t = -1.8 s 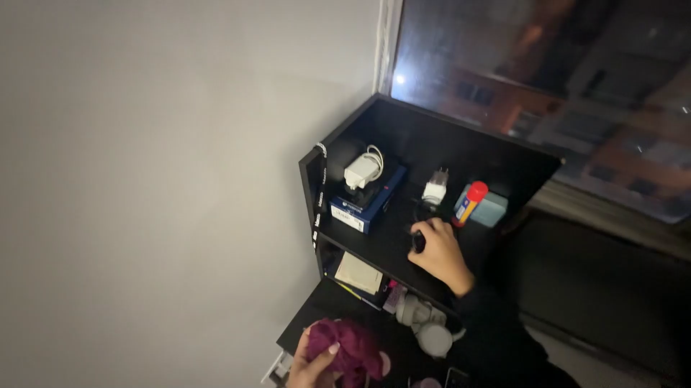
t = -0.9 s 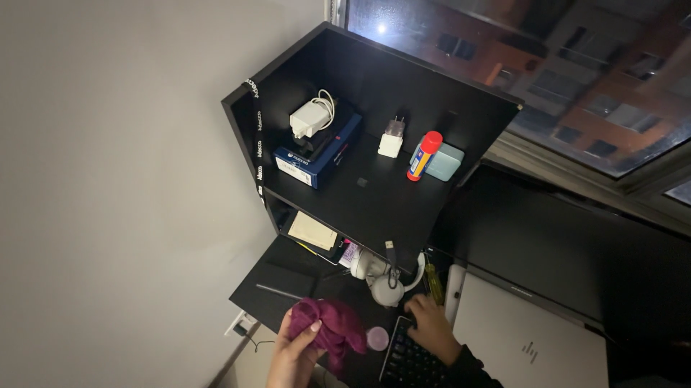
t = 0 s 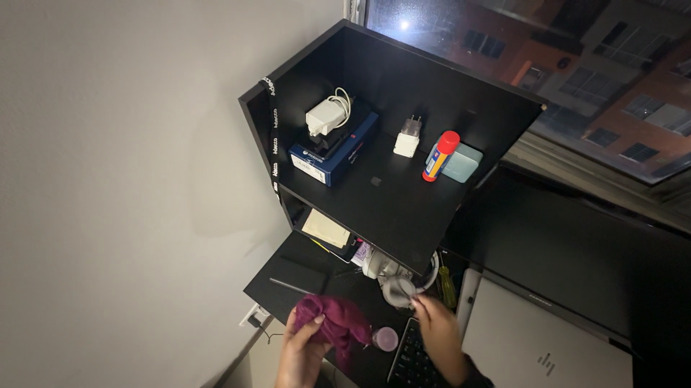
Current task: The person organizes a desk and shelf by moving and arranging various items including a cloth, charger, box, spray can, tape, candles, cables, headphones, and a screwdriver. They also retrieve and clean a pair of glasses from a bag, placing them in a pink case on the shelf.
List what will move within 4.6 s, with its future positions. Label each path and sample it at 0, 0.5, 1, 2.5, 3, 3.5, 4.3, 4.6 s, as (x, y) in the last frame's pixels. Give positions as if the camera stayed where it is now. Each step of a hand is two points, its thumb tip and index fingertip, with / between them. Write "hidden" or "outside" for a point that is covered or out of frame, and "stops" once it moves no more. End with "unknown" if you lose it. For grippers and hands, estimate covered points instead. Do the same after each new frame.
magenta cloth: (333, 323) (381, 316) (396, 209) (356, 144) (342, 236) (394, 214) (407, 202) (416, 208)
blue phone box: (333, 152) (333, 152) (333, 152) (290, 229) (278, 229) (318, 215) (336, 189) (336, 188)
black smartphone: (328, 138) (328, 138) (328, 138) (285, 217) (273, 219) (310, 202) (325, 173) (324, 171)
white charger with wrapped cable: (328, 114) (328, 114) (328, 114) (274, 189) (251, 191) (296, 176) (289, 159) (291, 158)
left hand: (322, 321)/(317, 307) (389, 316)/(382, 292) (354, 195)/(318, 157) (295, 251)/(249, 234) (282, 260)/(225, 241) (322, 245)/(282, 221) (347, 225)/(283, 188) (316, 194)/(285, 169)
right hand: (416, 305)/(414, 297) (384, 344)/(383, 309) (390, 244)/(389, 213) (355, 149)/(344, 129) (324, 212)/(306, 213) (409, 248)/(383, 223) (415, 239)/(397, 212) (380, 207)/(364, 178)

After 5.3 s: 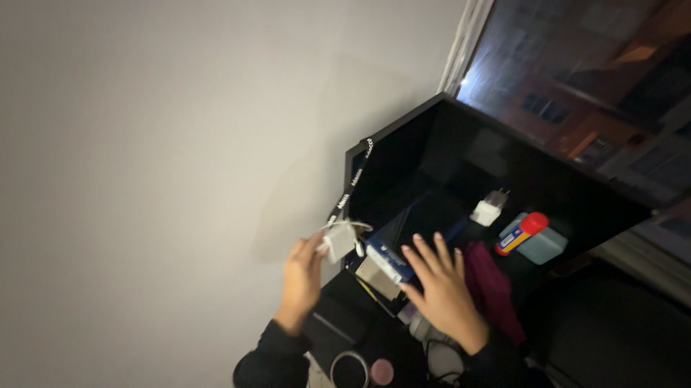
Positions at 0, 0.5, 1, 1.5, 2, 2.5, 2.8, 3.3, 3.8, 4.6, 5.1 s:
magenta cloth: (491, 291) (491, 291) (491, 291) (491, 291) (491, 291) (491, 291) (472, 300) (442, 318) (425, 372) (347, 347) (436, 343)
blue phone box: (416, 237) (412, 234) (415, 234) (418, 226) (422, 224) (418, 193) stops
black smartphone: (423, 224) (426, 233) (427, 238) (426, 246) (338, 266) (332, 294) (369, 308) (407, 324) (406, 307) (374, 310) (394, 313)
white charger with wrapped cable: (341, 239) (341, 312) (357, 328) (375, 328) stops
left hand: (322, 248)/(325, 233) (319, 305)/(325, 300) (341, 317)/(341, 303) (365, 282)/(388, 281) (345, 291)/(345, 272) (343, 325)/(350, 292) (339, 306)/(399, 310) (399, 339)/(419, 333) (390, 319)/(400, 316) (352, 331)/(388, 316) (391, 332)/(401, 321)
right hand: (402, 284)/(404, 248) (408, 282)/(408, 252) (406, 284)/(412, 260) (420, 287)/(425, 275) (400, 264)/(426, 231) (415, 247)/(427, 210) (475, 317)/(470, 296) (440, 291)/(439, 267) (406, 342)/(428, 312) outside/(331, 366) (434, 298)/(432, 282)

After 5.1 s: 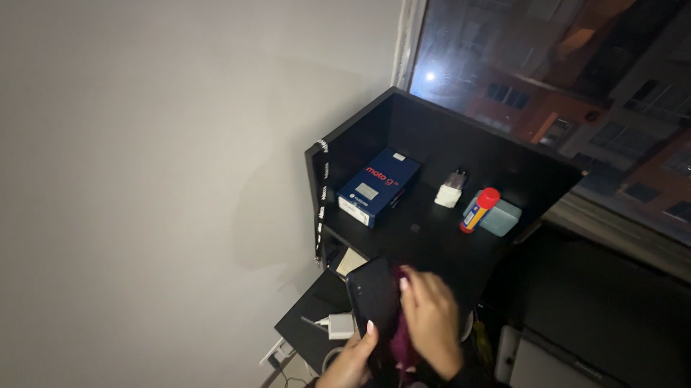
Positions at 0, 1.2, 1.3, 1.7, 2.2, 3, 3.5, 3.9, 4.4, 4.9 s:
magenta cloth: (404, 321) (434, 253) (433, 250) (431, 274) (417, 216) (436, 262) (440, 316) (442, 312) (446, 258) (461, 252)
black smartphone: (375, 305) (384, 172) (383, 171) (372, 183) stops
small white plug adapter: (450, 190) (450, 190) (450, 190) (448, 192) (411, 175) (425, 186) stops
glue stick with red cap: (479, 210) (479, 210) (479, 210) (479, 210) (479, 210) (479, 210) (482, 215) (479, 214) (461, 193) (437, 198)
light blue case: (498, 216) (498, 216) (498, 216) (498, 216) (498, 216) (498, 216) (498, 216) (496, 215) (485, 191) (456, 193)
left hand: (372, 322)/(382, 312) (392, 188)/(370, 169) (391, 187)/(371, 165) (443, 202)/(444, 186) (411, 188)/(405, 174) (410, 191)/(419, 176) (491, 240)/(478, 201) (474, 216)/(488, 209) (458, 195)/(470, 181) (422, 200)/(438, 184)
right hand: (406, 284)/(403, 268) (434, 288)/(415, 263) (433, 287)/(414, 263) (421, 279)/(413, 267) (413, 221)/(409, 200) (442, 306)/(422, 277) (430, 299)/(430, 299) (435, 298)/(434, 294) (436, 242)/(431, 222) (437, 287)/(442, 259)

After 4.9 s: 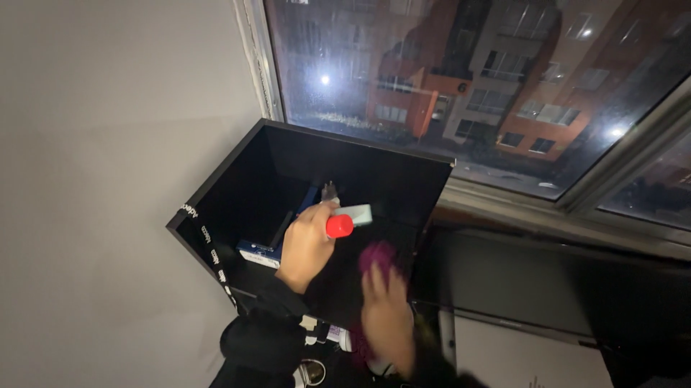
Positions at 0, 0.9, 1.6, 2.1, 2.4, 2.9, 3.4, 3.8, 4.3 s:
magenta cloth: (376, 272) (398, 173) (251, 168) (311, 231) (359, 271) (347, 309) hidden hidden hidden
glue stick with red cap: (336, 226) (305, 296) (293, 327) (295, 323) (301, 297) (321, 269) (361, 232) (363, 217) (324, 230)
light blue case: (353, 216) (330, 270) (312, 297) (318, 298) (324, 272) (340, 252) (377, 234) (379, 223) (362, 207)
left hand: (326, 227)/(337, 207) (323, 285)/(312, 284) (294, 313)/(297, 306) (294, 308)/(303, 300) (300, 285)/(306, 282) (318, 263)/(324, 251) (356, 238)/(364, 225) (365, 221)/(370, 207) (345, 227)/(330, 222)
right hand: (371, 304)/(367, 274) (405, 186)/(390, 146) (272, 172)/(238, 152) (363, 189)/(320, 159) (377, 297)/(354, 270) (369, 319)/(342, 319) (445, 369)/(446, 366) (388, 254)/(378, 235) (373, 235)/(367, 215)

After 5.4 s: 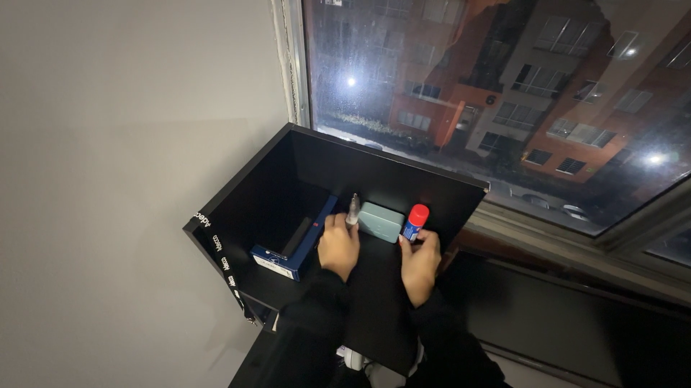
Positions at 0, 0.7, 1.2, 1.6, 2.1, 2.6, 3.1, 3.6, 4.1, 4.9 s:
white charger with wrapped cable: (306, 384) (306, 384) (306, 384) (298, 385) (301, 384) outside outside (301, 381) (305, 376) outside
small white plug adapter: (353, 212) (340, 208) stops
glue stick with red cap: (415, 224) (399, 217) stops
roll of tape: hidden hidden outside outside outside outside outside (366, 260) (348, 241) (348, 241)
left hand: (357, 227)/(347, 219) (344, 232)/(334, 217) (301, 293)/(302, 281) outside/(292, 360) outside/(300, 362) outside outside outside/(305, 361) (304, 387)/(307, 361) outside/(279, 378)
right hand: (403, 240)/(419, 238) (388, 233)/(405, 229) (398, 282)/(406, 267) outside/(337, 387) outside outside outside (368, 282)/(365, 272) (370, 292)/(358, 271) outside/(296, 384)

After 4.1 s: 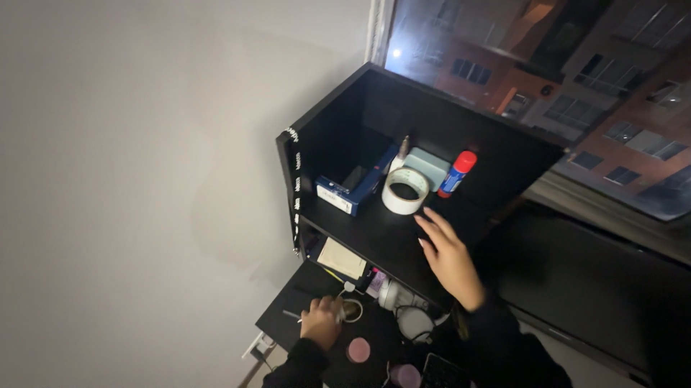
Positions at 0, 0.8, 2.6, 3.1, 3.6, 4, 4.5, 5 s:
white charger with wrapped cable: (339, 310) (330, 311) (396, 347) (408, 337) (399, 326) (383, 204) (354, 149) (358, 144)
left hand: (337, 321)/(341, 299) (342, 323)/(330, 298) (395, 356)/(392, 317) unknown
right hand: (423, 240)/(416, 218) (352, 321)/(345, 306) (406, 352)/(394, 353) (412, 357)/(413, 354) (406, 339)/(402, 306) (388, 200)/(385, 185) (360, 140)/(376, 133) (374, 153)/(372, 134)

